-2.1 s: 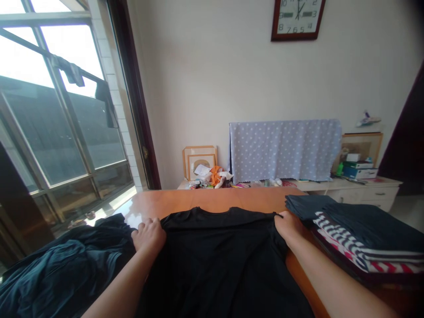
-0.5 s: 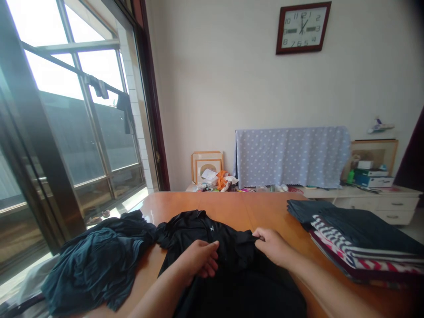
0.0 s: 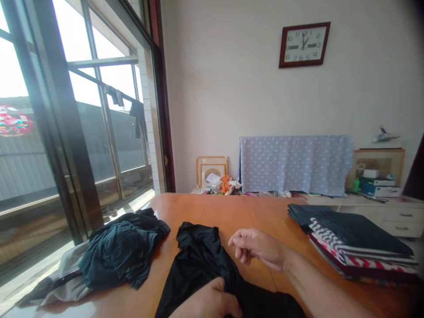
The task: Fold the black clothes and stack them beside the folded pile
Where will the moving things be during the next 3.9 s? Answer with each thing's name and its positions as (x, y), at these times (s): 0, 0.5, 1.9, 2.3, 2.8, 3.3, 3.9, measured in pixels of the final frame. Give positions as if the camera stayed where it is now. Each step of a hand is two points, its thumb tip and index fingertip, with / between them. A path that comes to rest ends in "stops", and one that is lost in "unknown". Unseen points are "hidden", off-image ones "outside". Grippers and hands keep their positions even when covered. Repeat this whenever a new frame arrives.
black T-shirt: (205, 269) (213, 298) (226, 231) (216, 231) (212, 231) (222, 236) (233, 253)
left hand: (243, 313)/(240, 304) outside unknown
right hand: (233, 247)/(230, 253) (219, 263)/(222, 260) (269, 180)/(268, 178) (262, 245)/(259, 243) (253, 259)/(249, 255) (293, 262)/(293, 266) (317, 271)/(314, 264)

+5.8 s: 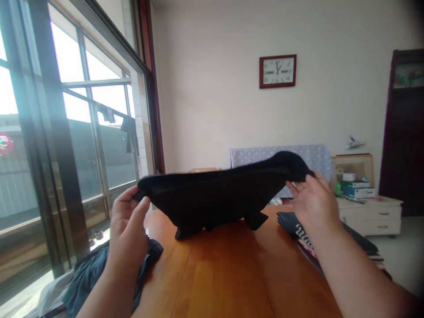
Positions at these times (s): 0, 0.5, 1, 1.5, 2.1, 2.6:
black T-shirt: (219, 196) (225, 282) (229, 295) outside outside outside
left hand: (146, 199)/(138, 186) (140, 317)/(138, 317) outside outside outside outside
right hand: (306, 176)/(309, 171) (321, 284)/(318, 277) outside/(337, 313) outside outside outside

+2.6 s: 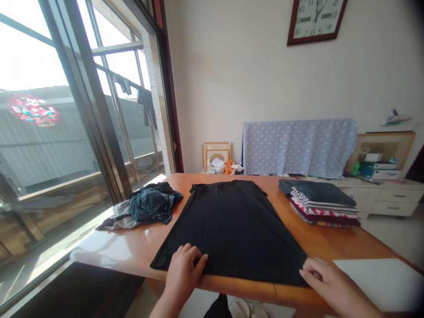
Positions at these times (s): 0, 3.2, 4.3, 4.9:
black T-shirt: (227, 230) (219, 211) stops
left hand: (205, 255)/(200, 266) (199, 185)/(198, 187) (204, 190)/(205, 190) (204, 192)/(204, 190)
right hand: (302, 273)/(311, 282) (219, 179)/(219, 179) (214, 181)/(215, 183) (215, 179)/(217, 180)

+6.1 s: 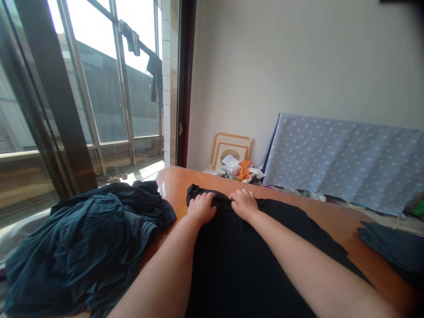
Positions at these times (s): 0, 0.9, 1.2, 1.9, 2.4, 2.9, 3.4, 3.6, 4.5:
black T-shirt: (242, 265) (249, 267) (248, 268) (248, 270) (246, 270) (245, 271) (244, 269) (243, 268) (241, 268)
left hand: (216, 208)/(217, 197) (217, 210)/(224, 197) (219, 211)/(224, 208) (219, 210)/(223, 208) (219, 205)/(218, 206) (219, 207)/(218, 204) (208, 195)/(205, 190) (203, 197)/(199, 196) (209, 203)/(204, 202)
right hand: (233, 202)/(229, 201) (233, 208)/(231, 207) (241, 202)/(238, 201) (249, 217)/(242, 215) (244, 206)/(242, 203) (241, 203)/(239, 202) (240, 199)/(239, 190) (234, 206)/(233, 198) (232, 207)/(231, 202)

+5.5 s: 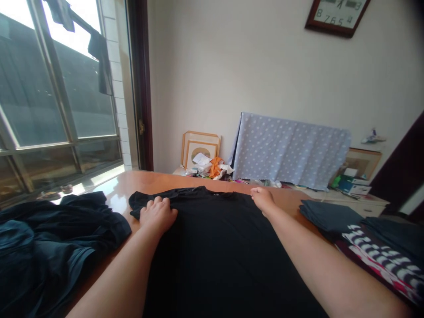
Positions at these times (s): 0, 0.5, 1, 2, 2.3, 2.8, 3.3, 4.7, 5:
black T-shirt: (215, 261) (222, 255) stops
left hand: (174, 209)/(169, 207) (179, 208)/(177, 206) stops
right hand: (245, 193)/(242, 195) (269, 210)/(271, 211) unknown

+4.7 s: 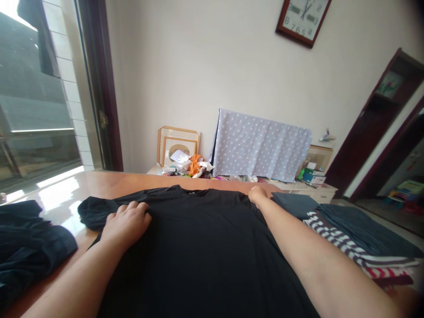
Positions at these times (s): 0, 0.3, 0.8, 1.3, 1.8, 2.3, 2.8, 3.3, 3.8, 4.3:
black T-shirt: (195, 259) (195, 259) (191, 260) (189, 261) (190, 262) (191, 263) (187, 264) (184, 276) (190, 266) (185, 298)
left hand: (150, 213)/(148, 209) (149, 213)/(148, 210) (149, 214)/(148, 211) (150, 214)/(149, 211) (149, 213)/(148, 211) (146, 213)/(143, 215) (128, 214)/(126, 214) (105, 183)/(109, 187) (19, 144)/(31, 143) outside

